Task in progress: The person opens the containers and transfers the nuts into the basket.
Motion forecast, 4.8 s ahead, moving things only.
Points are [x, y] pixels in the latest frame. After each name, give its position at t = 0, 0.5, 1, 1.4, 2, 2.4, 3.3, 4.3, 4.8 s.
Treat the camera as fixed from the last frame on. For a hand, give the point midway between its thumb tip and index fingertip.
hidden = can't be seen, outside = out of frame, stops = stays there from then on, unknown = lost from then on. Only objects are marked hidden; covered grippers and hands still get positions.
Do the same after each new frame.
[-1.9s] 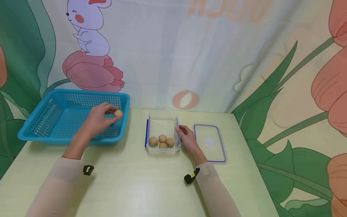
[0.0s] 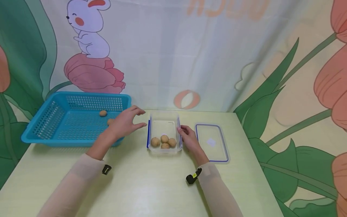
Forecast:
walnut: [156, 142] [156, 142] [156, 142] [156, 142] [156, 142] [156, 142] [155, 130] [125, 116] [116, 117]
left hand: [148, 119] [159, 127] [161, 133] [161, 135] [159, 137] [159, 138] [159, 129] [131, 116] [122, 116]

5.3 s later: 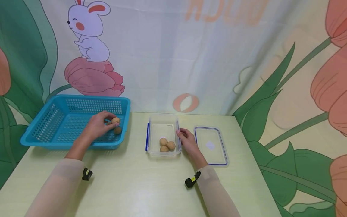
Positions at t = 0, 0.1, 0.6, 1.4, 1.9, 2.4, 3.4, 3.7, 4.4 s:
left hand: [122, 120] [122, 120] [122, 120] [123, 118] [145, 118] [162, 128] [166, 138] stops

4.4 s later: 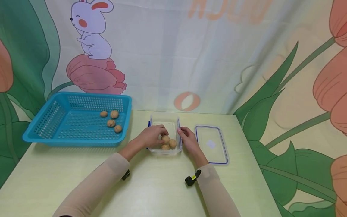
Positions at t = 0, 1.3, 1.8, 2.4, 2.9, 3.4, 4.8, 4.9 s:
walnut: [165, 139] [130, 113] [122, 110] [122, 113] [121, 114] [120, 122] stops
left hand: [167, 137] [135, 114] [127, 110] [126, 112] [126, 113] [128, 110] [173, 136] [174, 137]

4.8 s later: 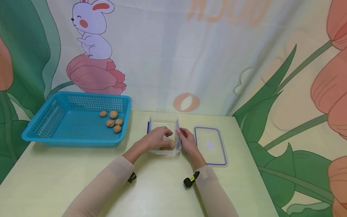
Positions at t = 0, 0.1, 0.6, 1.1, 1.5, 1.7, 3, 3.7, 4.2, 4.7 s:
walnut: [172, 144] [172, 144] [171, 143] [171, 144] [171, 143] [171, 143] [170, 139] [151, 125] [133, 111] [122, 108]
left hand: [172, 137] [173, 138] [173, 138] [173, 140] [172, 140] [172, 140] [172, 137] [155, 124] [138, 111] [127, 106]

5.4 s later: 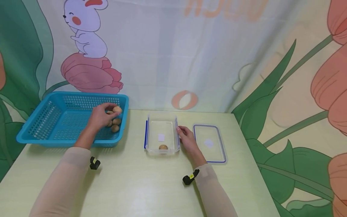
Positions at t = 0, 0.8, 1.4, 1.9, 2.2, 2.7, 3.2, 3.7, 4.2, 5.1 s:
walnut: [163, 148] [163, 148] [163, 148] [163, 148] [163, 148] [164, 147] [164, 146] [164, 144] [160, 134] [122, 112]
left hand: [123, 109] [139, 111] [163, 131] [166, 139] [167, 142] [166, 142] [166, 143] [165, 142] [163, 133] [127, 112]

